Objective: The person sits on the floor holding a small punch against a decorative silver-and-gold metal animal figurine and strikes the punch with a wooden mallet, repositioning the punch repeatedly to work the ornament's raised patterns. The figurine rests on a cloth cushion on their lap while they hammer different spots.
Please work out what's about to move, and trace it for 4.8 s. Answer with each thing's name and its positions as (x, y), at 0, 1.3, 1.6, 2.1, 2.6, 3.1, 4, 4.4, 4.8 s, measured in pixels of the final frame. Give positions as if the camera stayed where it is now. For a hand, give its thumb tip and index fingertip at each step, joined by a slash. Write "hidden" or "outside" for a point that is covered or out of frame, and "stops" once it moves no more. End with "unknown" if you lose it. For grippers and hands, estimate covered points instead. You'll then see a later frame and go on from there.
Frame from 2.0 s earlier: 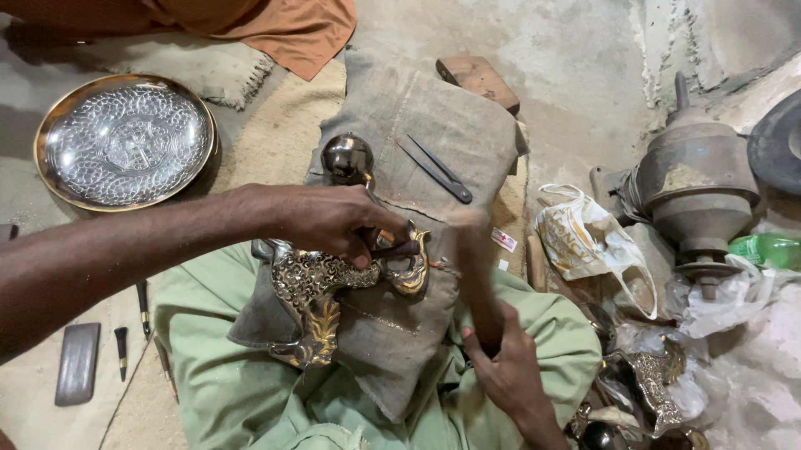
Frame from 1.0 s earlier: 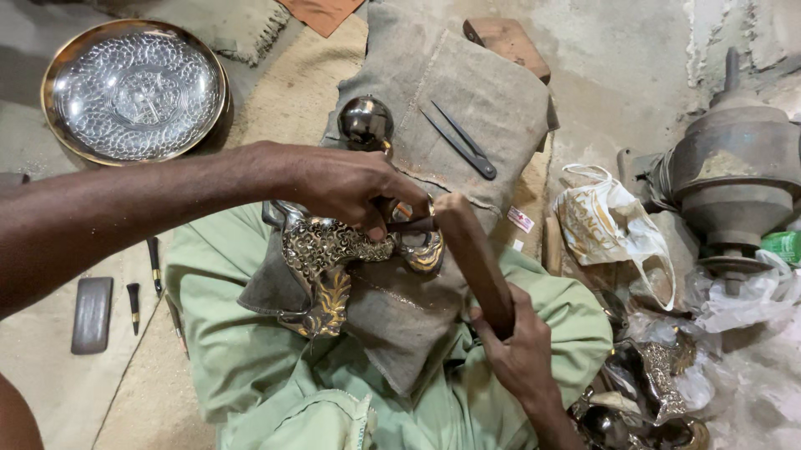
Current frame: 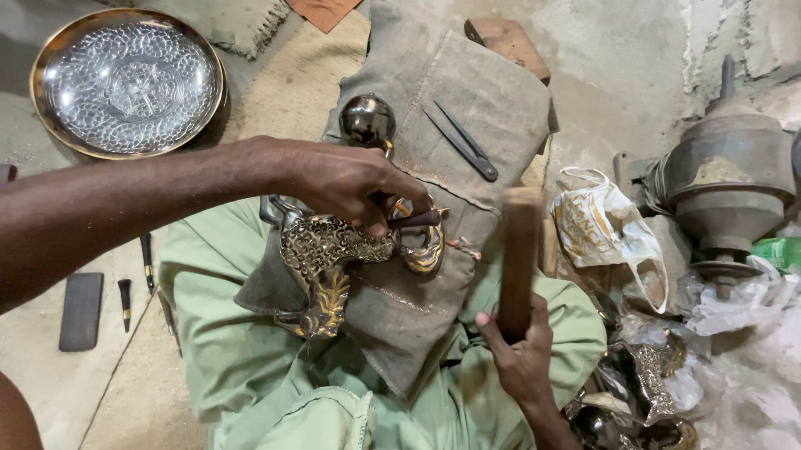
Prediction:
wooden stick mallet: (518, 260) (552, 267) (519, 261) (507, 253) (477, 267) (488, 260) (492, 261) (485, 232) (463, 239)
small dark metal punch: (413, 221) (407, 221) (405, 216) (408, 216) (406, 227) (409, 216) (379, 208) (399, 227) (398, 230)
left hand: (383, 242)/(428, 223) (373, 240)/(411, 221) (370, 235)/(414, 216) (373, 234)/(415, 215) (369, 238)/(405, 226) (380, 238)/(418, 219) (366, 237)/(398, 192) (377, 239)/(424, 213) (376, 241)/(422, 217)
right hand: (476, 315)/(506, 291) (478, 312)/(505, 299) (474, 313)/(495, 298) (478, 307)/(508, 286) (472, 318)/(499, 295) (476, 314)/(502, 291) (483, 311)/(521, 280) (484, 287)/(513, 263) (488, 287)/(508, 266)

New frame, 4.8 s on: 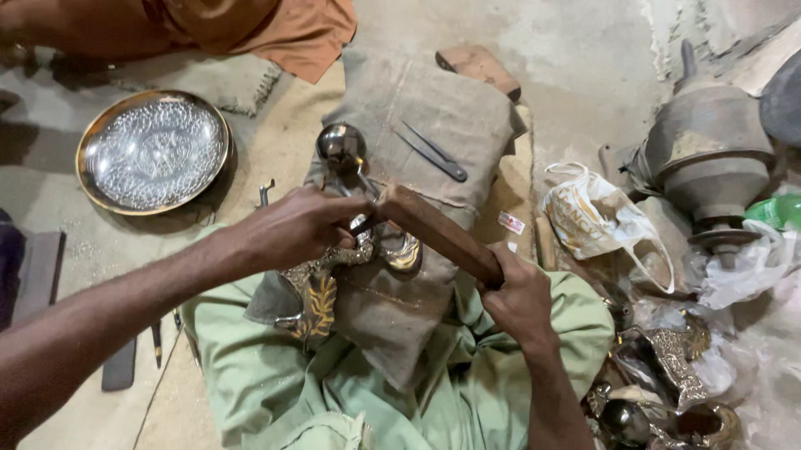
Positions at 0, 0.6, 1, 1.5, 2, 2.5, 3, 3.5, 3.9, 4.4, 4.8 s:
wooden stick mallet: (441, 235) (512, 221) (477, 233) (446, 258) (451, 231) (410, 232) (449, 242) (466, 240) (476, 238) (461, 237) (501, 236)
small dark metal punch: (365, 225) (366, 221) (364, 222) (356, 221) (349, 228) (349, 242) (359, 236) stops
left hand: (348, 237)/(384, 211) (350, 243)/(379, 212) (347, 240)/(375, 212) (343, 238)/(368, 210) (351, 249)/(360, 217) (346, 257)/(367, 223) (351, 255)/(371, 217) (347, 255)/(370, 221) (350, 258)/(372, 223) (340, 253)/(375, 219) (345, 254)/(383, 223)
right hand: (470, 277)/(485, 254) (474, 277)/(488, 267) (473, 287)/(487, 268) (475, 308)/(489, 283) (465, 275)/(489, 250) (468, 265)/(469, 239) (476, 270)/(484, 252) (479, 275)/(491, 257) stops

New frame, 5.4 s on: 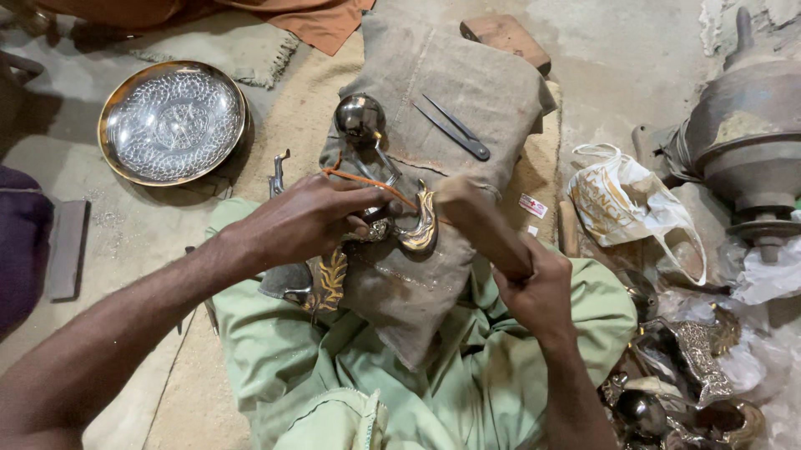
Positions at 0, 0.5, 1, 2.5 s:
wooden stick mallet: (483, 228) (507, 221) (540, 220) (472, 230)
small dark metal punch: (378, 214) (378, 211) (377, 210) (364, 188)
left hand: (358, 231)/(399, 196) (359, 230)/(399, 199) (354, 221)/(396, 192) (357, 213)/(385, 182)
right hand: (495, 263)/(509, 255) (490, 264)/(507, 248) (489, 260)/(506, 244) (492, 282)/(506, 257)

